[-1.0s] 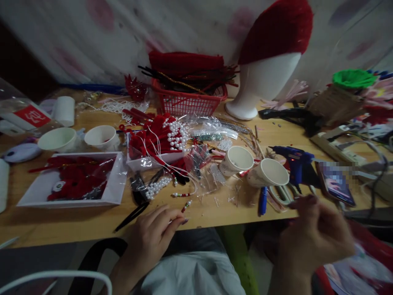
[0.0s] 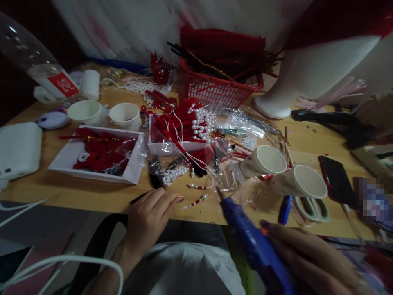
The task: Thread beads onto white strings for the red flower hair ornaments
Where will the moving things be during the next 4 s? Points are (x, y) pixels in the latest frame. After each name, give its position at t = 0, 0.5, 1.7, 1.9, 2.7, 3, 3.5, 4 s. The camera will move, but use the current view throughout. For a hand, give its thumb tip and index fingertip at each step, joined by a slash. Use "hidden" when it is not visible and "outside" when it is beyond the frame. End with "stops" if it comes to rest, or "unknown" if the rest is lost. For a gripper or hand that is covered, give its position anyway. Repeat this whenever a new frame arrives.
blue hot glue gun: hidden (192, 210) (199, 207) (199, 205) (204, 204) (203, 205) (200, 203) (198, 202)
right hand: (281, 245)/(252, 237) (231, 239)/(212, 243) (228, 238)/(211, 245) (230, 238)/(214, 247) (229, 237)/(215, 245) (232, 238)/(215, 244) (228, 237)/(213, 244) (229, 238)/(214, 245)

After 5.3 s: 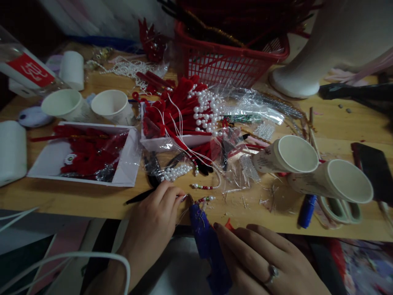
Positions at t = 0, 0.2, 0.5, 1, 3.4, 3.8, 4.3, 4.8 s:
blue hot glue gun: (207, 242) (207, 242) (207, 243) (209, 240) hidden outside outside outside
white string with red and pearl beads: (201, 200) (201, 200) (198, 201) (201, 199) (198, 208) (202, 220) (219, 235) (229, 247)
left hand: (179, 193)/(184, 198) (179, 193)/(184, 197) (179, 193)/(183, 199) (179, 194)/(184, 198) (169, 205)/(173, 209) (190, 214)/(185, 215) (235, 249)/(216, 229) (235, 254)/(218, 231)
right hand: (238, 258)/(224, 261) (245, 262)/(225, 261) (243, 267)/(225, 267) (249, 260)/(227, 259) outside (362, 159)/(367, 170) (268, 273)/(253, 253) (237, 256)/(234, 257)

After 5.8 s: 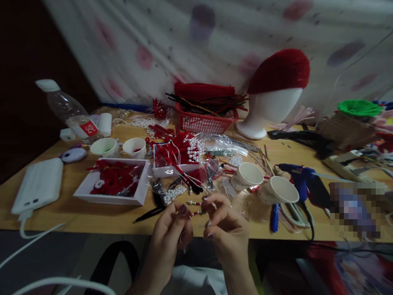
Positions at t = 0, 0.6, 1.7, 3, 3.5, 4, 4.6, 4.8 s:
white string with red and pearl beads: (194, 214) (199, 213) (194, 219) (192, 216) (193, 219) (197, 224) stops
left hand: (189, 201)/(188, 219) (197, 209)/(193, 221) (175, 201)/(165, 215) (183, 203)/(182, 213) (184, 202)/(187, 206) (190, 211)/(192, 213) (201, 215)/(201, 220) (201, 216)/(203, 220)
right hand: (200, 226)/(208, 227) (214, 220)/(211, 221) (265, 215)/(246, 244) (202, 212)/(199, 209) (190, 223)/(193, 232) (189, 230)/(194, 241) (195, 231)/(202, 245) (195, 231)/(204, 247)

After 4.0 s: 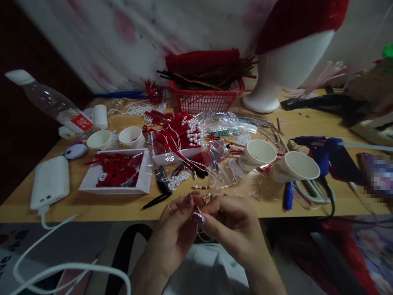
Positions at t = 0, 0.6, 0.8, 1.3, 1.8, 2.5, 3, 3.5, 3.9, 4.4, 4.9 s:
left hand: (191, 198)/(195, 199) (202, 202)/(204, 206) (203, 203)/(206, 206) (202, 213)/(211, 219) (195, 204)/(201, 207) (188, 213)/(204, 201) (191, 205)/(189, 203) (190, 207)/(190, 208) (195, 205)/(196, 208) (199, 213)/(199, 216) (197, 207)/(194, 207)
right hand: (191, 218)/(198, 228) (198, 218)/(207, 231) (198, 218)/(209, 233) (197, 230)/(210, 235) (201, 214)/(199, 224) (206, 220)/(195, 220) (204, 219)/(193, 215) (206, 217)/(193, 214) (207, 217)/(196, 215) (211, 221)/(199, 222) (211, 219)/(198, 215)

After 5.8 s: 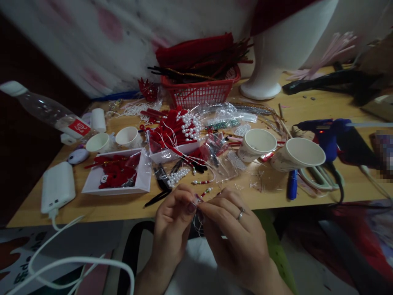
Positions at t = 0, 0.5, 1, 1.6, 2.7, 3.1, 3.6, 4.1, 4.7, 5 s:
white string with red and pearl beads: (199, 201) (202, 201) (199, 204) (199, 204) (194, 206) (192, 205) (192, 205) (193, 202) (196, 199) (197, 199)
left hand: (195, 202)/(192, 204) (200, 206)/(198, 209) (194, 211)/(192, 212) (194, 211)/(194, 215) (187, 216)/(186, 217) (182, 217)/(184, 219) (184, 216)/(183, 220) (187, 209)/(185, 211) (178, 184)/(180, 189) (182, 184)/(182, 189)
right hand: (209, 214)/(195, 211) (212, 217)/(197, 218) (207, 216)/(193, 218) (206, 220)/(194, 222) (199, 221)/(189, 222) (199, 222)/(190, 226) (202, 220)/(194, 224) (198, 212)/(188, 216) (259, 174)/(260, 182) (257, 174)/(257, 177)

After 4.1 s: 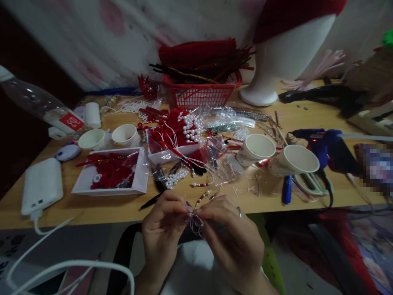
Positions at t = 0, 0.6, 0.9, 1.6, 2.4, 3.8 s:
left hand: (189, 214)/(187, 215) (179, 187)/(180, 192) (183, 186)/(182, 191) (187, 190)/(183, 191) (189, 189)/(185, 189) (193, 189)/(188, 190)
right hand: (201, 217)/(193, 221) (257, 178)/(257, 186) (255, 179)/(254, 181) (254, 180)/(253, 185) (278, 179)/(273, 179) (260, 182)/(256, 169)

